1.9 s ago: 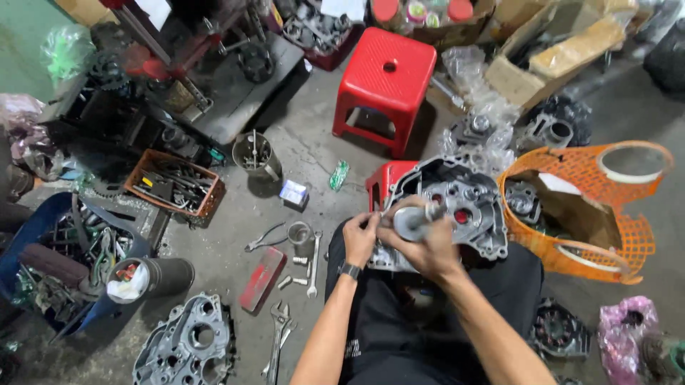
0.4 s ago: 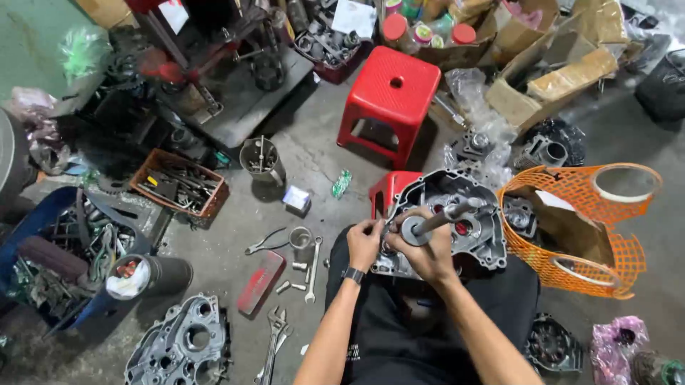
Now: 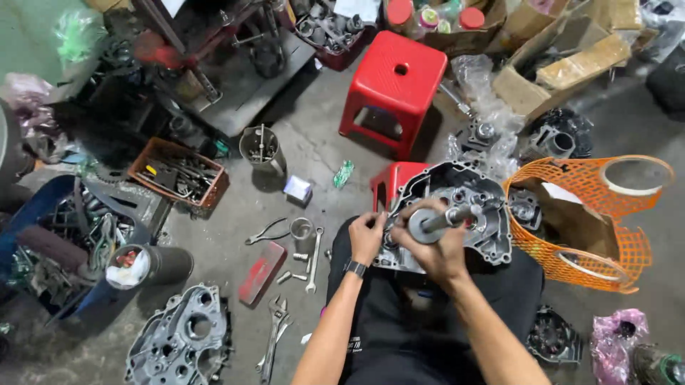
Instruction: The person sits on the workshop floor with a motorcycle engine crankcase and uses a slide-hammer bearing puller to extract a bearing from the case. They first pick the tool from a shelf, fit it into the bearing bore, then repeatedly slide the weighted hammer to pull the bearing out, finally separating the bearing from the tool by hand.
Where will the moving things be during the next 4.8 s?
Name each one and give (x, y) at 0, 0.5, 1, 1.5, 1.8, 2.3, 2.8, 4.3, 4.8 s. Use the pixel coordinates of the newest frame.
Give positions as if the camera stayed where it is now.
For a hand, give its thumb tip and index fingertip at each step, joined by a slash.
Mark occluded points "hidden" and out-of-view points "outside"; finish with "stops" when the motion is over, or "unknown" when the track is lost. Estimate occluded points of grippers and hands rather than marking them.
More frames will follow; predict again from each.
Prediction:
steel slide-hammer puller: (430, 225) (430, 221) (547, 191) (621, 270) (637, 279) (634, 287) (608, 292) hidden (655, 318)
ball bearing on puller collet: hidden hidden (425, 221) (481, 248) (485, 244) (474, 280) (528, 305) hidden (471, 262)
left hand: (385, 212)/(381, 215) (386, 208)/(383, 210) (386, 208)/(383, 210) (390, 206)/(387, 200) (395, 223)/(387, 202) (515, 302)/(476, 232) (581, 350)/(540, 232) (448, 270)/(450, 225) (457, 256)/(469, 243)
right hand: (395, 228)/(407, 217) (395, 224)/(408, 210) (502, 191)/(533, 176) (613, 269)/(648, 267) (674, 295)/outside outside (678, 275)/(659, 277) unknown

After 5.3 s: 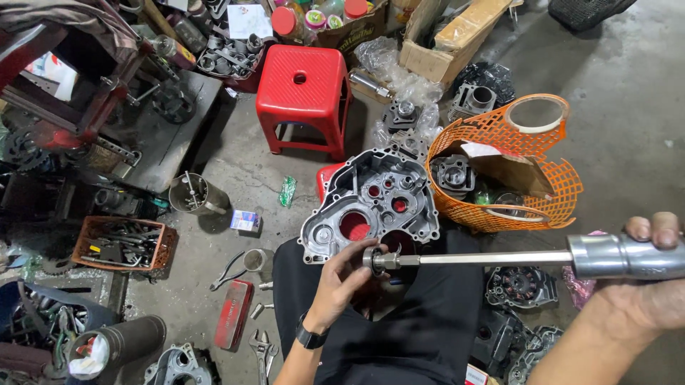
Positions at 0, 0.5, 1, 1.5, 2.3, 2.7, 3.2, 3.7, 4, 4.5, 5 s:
steel slide-hammer puller: (557, 258) (560, 252) (487, 247) (337, 327) (258, 317) (273, 331) (285, 342) stops
ball bearing on puller collet: (381, 261) (357, 284) (327, 313) (290, 348) (172, 259) (240, 267) (248, 277) stops
left hand: (370, 272)/(376, 241) (384, 284)/(400, 255) (359, 292)/(357, 277) (282, 310)/(275, 306) (226, 298)/(247, 302) (277, 324)/(289, 329) (284, 334)/(300, 339) stops
right hand: outside/(681, 253) (678, 233)/(675, 230) (575, 228)/(572, 221) (309, 331)/(321, 320) (301, 351)/(275, 354) (241, 300)/(240, 283) (256, 293)/(245, 293) (260, 309)/(248, 302) (259, 304)/(249, 300) (261, 307)/(258, 298) (260, 301)/(250, 294)

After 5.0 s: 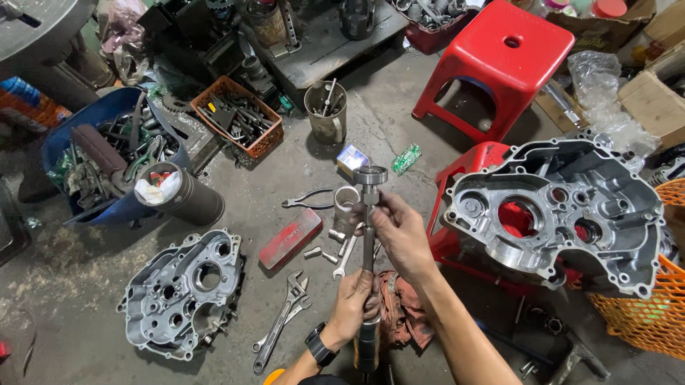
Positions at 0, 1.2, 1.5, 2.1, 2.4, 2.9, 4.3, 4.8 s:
right hand: (374, 210)/(363, 198) (374, 213)/(362, 209) (373, 215)/(365, 209) (368, 219)/(362, 214) (370, 216)/(356, 213) (369, 218)/(364, 212) stops

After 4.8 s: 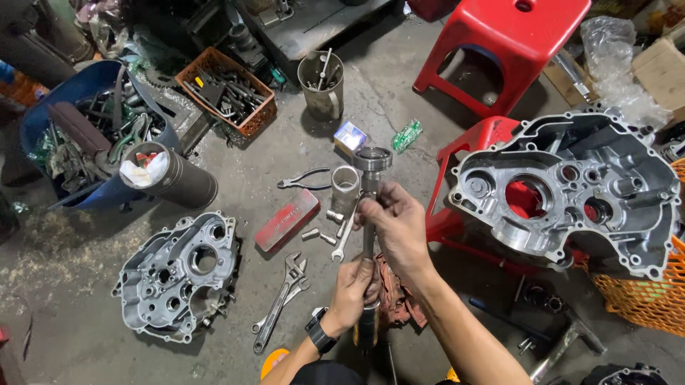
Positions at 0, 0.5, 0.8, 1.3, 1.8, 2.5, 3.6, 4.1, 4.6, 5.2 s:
steel slide-hammer puller: (367, 261) (371, 259) (373, 260) (376, 268) (385, 269) (393, 269) (389, 272) (376, 275) (319, 277) (357, 260)
ball bearing on puller collet: (372, 165) (362, 167) (362, 167) (343, 169) (304, 163) (304, 168) (341, 174) (381, 197) (421, 221) (421, 221)
left hand: (367, 260)/(373, 279) (366, 260)/(374, 278) (367, 262)/(374, 277) (361, 264)/(369, 283) (340, 270)/(343, 279) (341, 266)/(352, 277) (365, 269)/(367, 286) (366, 263)/(368, 282) (294, 257)/(311, 267) (358, 226)/(362, 239)
right hand: (367, 201)/(363, 191) (376, 194)/(362, 191) (373, 197)/(362, 193) (363, 203)/(357, 193) (351, 207)/(352, 197) (357, 210)/(359, 195) (374, 204)/(362, 203) (385, 197)/(382, 198) (357, 317)/(355, 292) (351, 317)/(361, 292)

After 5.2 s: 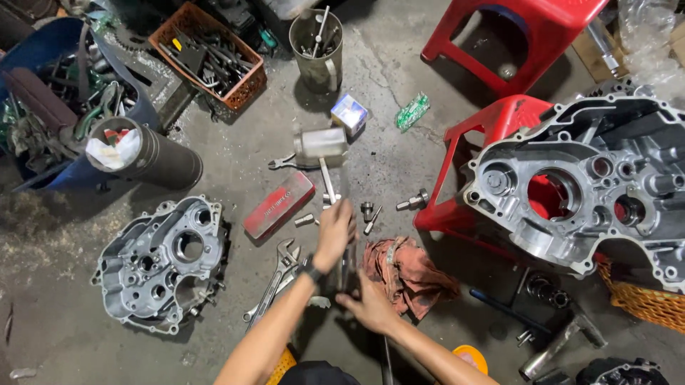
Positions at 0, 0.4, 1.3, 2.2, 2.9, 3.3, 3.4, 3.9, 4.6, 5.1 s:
steel slide-hammer puller: (344, 244) (358, 201) (352, 201) stops
ball bearing on puller collet: (414, 201) (414, 201) (414, 201) (395, 196) (376, 255) (362, 232) (359, 226) (329, 210) (342, 212) (333, 217)
short metal tube sleeve: (321, 147) (321, 147) (331, 141) (344, 143) (342, 156) stops
adjustable wrench: (273, 280) (273, 280) (273, 280) (273, 280) (279, 277) (280, 273) (279, 278) (324, 244) (328, 246) (329, 252)
left hand: (348, 205)/(352, 219) (371, 176)/(365, 186) (313, 154)/(319, 118) (348, 161)/(345, 129) (276, 290)/(267, 282) (279, 287)/(269, 277) (285, 288)/(277, 278) (349, 253)/(347, 240) (325, 250)/(333, 206) (328, 252)/(340, 217)
right hand: (338, 300)/(350, 274) (352, 307)/(353, 299) (379, 255)/(378, 249) (398, 212)/(396, 201) (389, 252)/(393, 250) (388, 239)/(383, 241) (385, 234)/(382, 237) (363, 227)/(364, 219) (380, 224)/(373, 225) (366, 236)/(365, 229)

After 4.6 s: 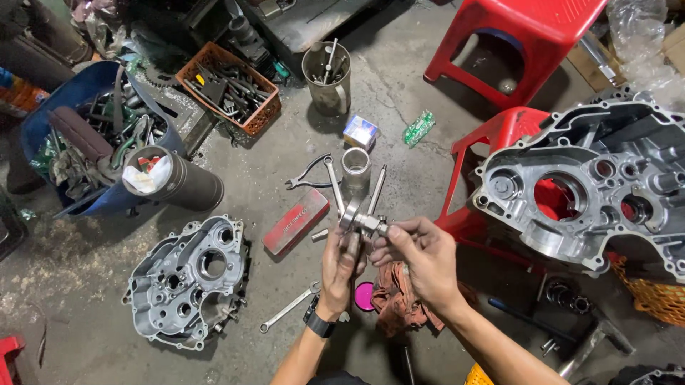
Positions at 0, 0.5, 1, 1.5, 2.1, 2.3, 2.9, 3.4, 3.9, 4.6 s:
ball bearing on puller collet: (360, 219) (352, 224) (352, 229) (396, 224) (377, 205) (372, 200) (360, 200) (348, 222) stops
adjustable wrench: (348, 251) (351, 255) (350, 255) (349, 272) (327, 259) (335, 261) (348, 244) (339, 248) stops
left hand: (346, 255)/(350, 216) (349, 256)/(357, 226) (354, 253)/(354, 223) (313, 231)/(340, 236) (332, 233)/(345, 252) (339, 238)/(350, 260) (359, 253)/(360, 249) (359, 247)/(357, 237) stops
right hand: (395, 230)/(389, 232) (383, 241)/(382, 235) (380, 249)/(380, 245) (438, 219)/(432, 220) (416, 214)/(411, 213) (411, 210)/(406, 210) (390, 220)/(389, 216) (376, 243)/(378, 234) (373, 252)/(381, 242) (376, 251)/(384, 241)

